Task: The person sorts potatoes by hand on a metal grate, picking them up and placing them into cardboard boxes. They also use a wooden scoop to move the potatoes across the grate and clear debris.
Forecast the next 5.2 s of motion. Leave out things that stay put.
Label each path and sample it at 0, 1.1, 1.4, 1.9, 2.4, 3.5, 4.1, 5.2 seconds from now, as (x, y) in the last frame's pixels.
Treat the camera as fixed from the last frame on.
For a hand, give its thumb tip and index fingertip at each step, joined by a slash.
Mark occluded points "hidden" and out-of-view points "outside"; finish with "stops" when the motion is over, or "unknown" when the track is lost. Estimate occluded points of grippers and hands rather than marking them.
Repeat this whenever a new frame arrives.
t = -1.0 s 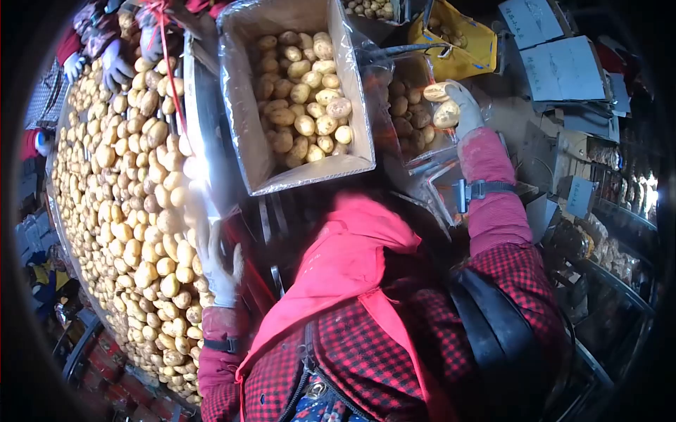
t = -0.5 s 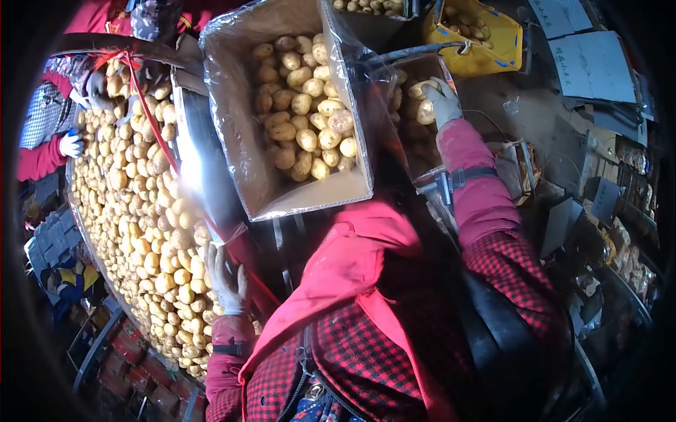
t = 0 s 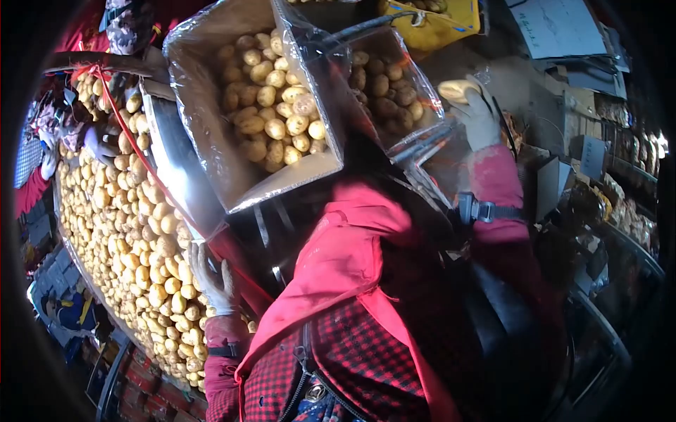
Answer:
oval yellow potato: hidden (170, 294) (170, 303) (179, 291) (204, 294) (193, 304) (230, 251) hidden
long pale yellow potato: hidden hidden hidden hidden (169, 333) (173, 296) (203, 230) hidden
left hand: (223, 263)/(201, 245) (181, 299)/(160, 291) (183, 309)/(155, 296) (152, 320)/(144, 322) (175, 337)/(153, 321) (158, 328)/(148, 322) (160, 322)/(148, 319) (196, 256)/(166, 238)
right hand: (470, 90)/(466, 78) (187, 282)/(176, 271) (173, 305)/(163, 285) (157, 282)/(169, 284) (171, 287)/(177, 283) (161, 293)/(170, 293) (205, 223)/(192, 224) (220, 160)/(199, 169)

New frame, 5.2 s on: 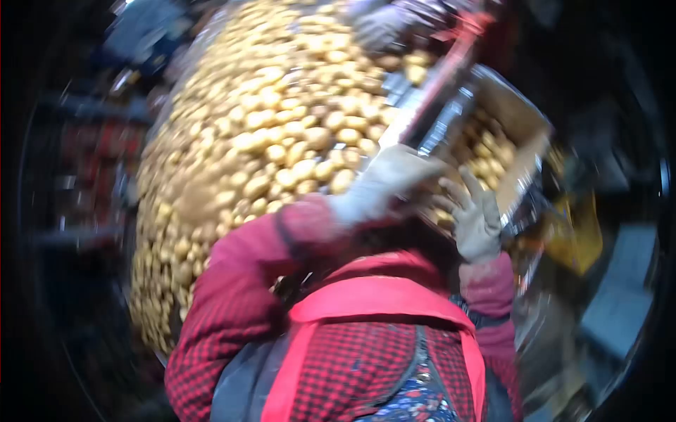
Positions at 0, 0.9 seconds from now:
left hand: (427, 205)/(443, 176) (206, 124)/(206, 113)
right hand: (492, 193)/(461, 170) (316, 128)/(304, 134)

